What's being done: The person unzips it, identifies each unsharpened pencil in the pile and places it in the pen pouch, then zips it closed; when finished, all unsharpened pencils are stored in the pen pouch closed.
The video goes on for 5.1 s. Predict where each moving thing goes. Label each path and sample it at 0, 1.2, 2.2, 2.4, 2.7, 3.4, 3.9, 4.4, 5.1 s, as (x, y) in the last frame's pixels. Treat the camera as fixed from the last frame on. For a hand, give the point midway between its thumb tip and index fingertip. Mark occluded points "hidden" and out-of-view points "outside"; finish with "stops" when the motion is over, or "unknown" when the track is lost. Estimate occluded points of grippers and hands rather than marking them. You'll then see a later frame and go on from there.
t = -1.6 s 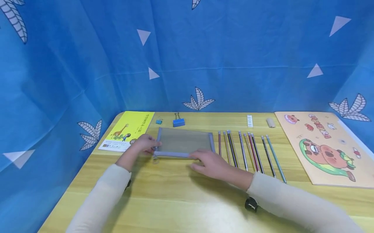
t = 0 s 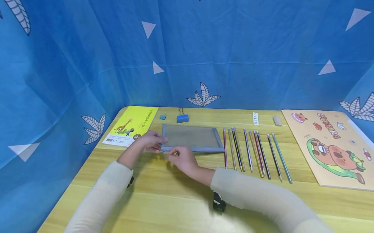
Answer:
gray mesh zipper pen pouch: (192, 139) (192, 134) (189, 134) (187, 134) (181, 135) (181, 136) (183, 138) (185, 141) (187, 140)
left hand: (167, 141) (167, 130) (164, 131) (162, 131) (158, 131) (155, 133) (158, 135) (161, 139) (178, 151)
right hand: (169, 156) (175, 152) (190, 149) (196, 147) (207, 145) (223, 143) stops

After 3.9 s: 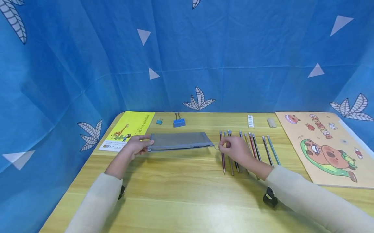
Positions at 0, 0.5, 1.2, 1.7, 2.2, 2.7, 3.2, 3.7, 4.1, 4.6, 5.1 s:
gray mesh zipper pen pouch: (179, 141) (182, 145) (184, 144) (184, 148) (185, 150) (184, 148) (182, 148) stops
teal unsharpened pencil: (276, 158) (276, 158) (276, 158) (276, 158) (276, 158) (276, 158) (276, 158) (280, 160) (281, 160) (267, 149) (235, 157)
left hand: (155, 139) (158, 143) (175, 155) (175, 157) (181, 156) (180, 152) stops
right hand: (220, 146) (219, 148) (219, 146) (216, 144) (226, 142) (265, 140) (275, 149) (276, 152) (276, 151) (262, 140) (228, 146)

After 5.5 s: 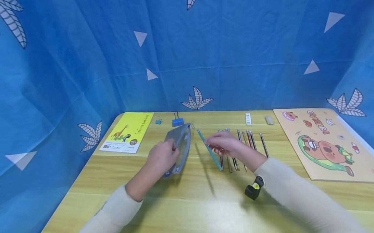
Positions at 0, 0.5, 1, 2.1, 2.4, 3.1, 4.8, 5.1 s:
teal unsharpened pencil: (210, 150) (195, 150) (189, 152) hidden hidden hidden hidden hidden
dark blue unsharpened pencil: (254, 142) (254, 142) (254, 142) (254, 142) (254, 142) (254, 142) (262, 143) (254, 142)
right hand: (206, 143) (193, 141) (190, 138) (216, 136) (239, 134) (256, 144) (261, 137) (253, 136)

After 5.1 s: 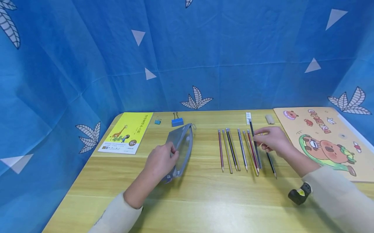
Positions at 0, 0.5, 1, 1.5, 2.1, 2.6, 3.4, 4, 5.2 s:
dark blue unsharpened pencil: (255, 144) (227, 151) (204, 156) (192, 150) (186, 153) hidden hidden hidden hidden
right hand: (253, 136) (224, 143) (202, 148) (192, 143) (188, 141) (190, 143) (242, 139) (251, 145) (248, 145)

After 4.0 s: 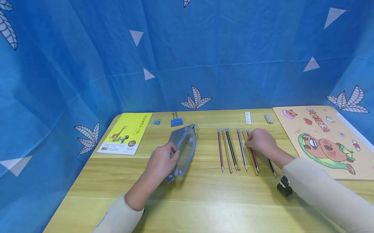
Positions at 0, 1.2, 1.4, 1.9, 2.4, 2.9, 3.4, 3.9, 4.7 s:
yellow and black unsharpened pencil: (250, 153) (248, 154) (247, 151) (234, 157) (205, 160) (193, 156) (188, 154) (183, 158) hidden
right hand: (250, 145) (247, 145) (249, 142) (229, 142) (204, 148) (195, 144) (191, 142) (188, 144) (228, 137)

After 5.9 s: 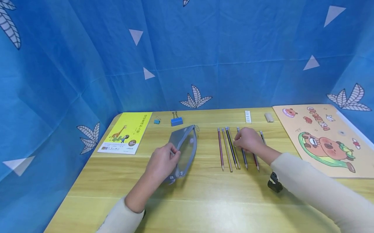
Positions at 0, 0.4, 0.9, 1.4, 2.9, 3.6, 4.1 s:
yellow and black unsharpened pencil: (234, 149) (234, 148) (235, 148) (236, 143) (193, 153) (187, 155) hidden
right hand: (235, 144) (236, 145) (236, 145) (236, 140) (195, 148) (190, 144) (199, 145)

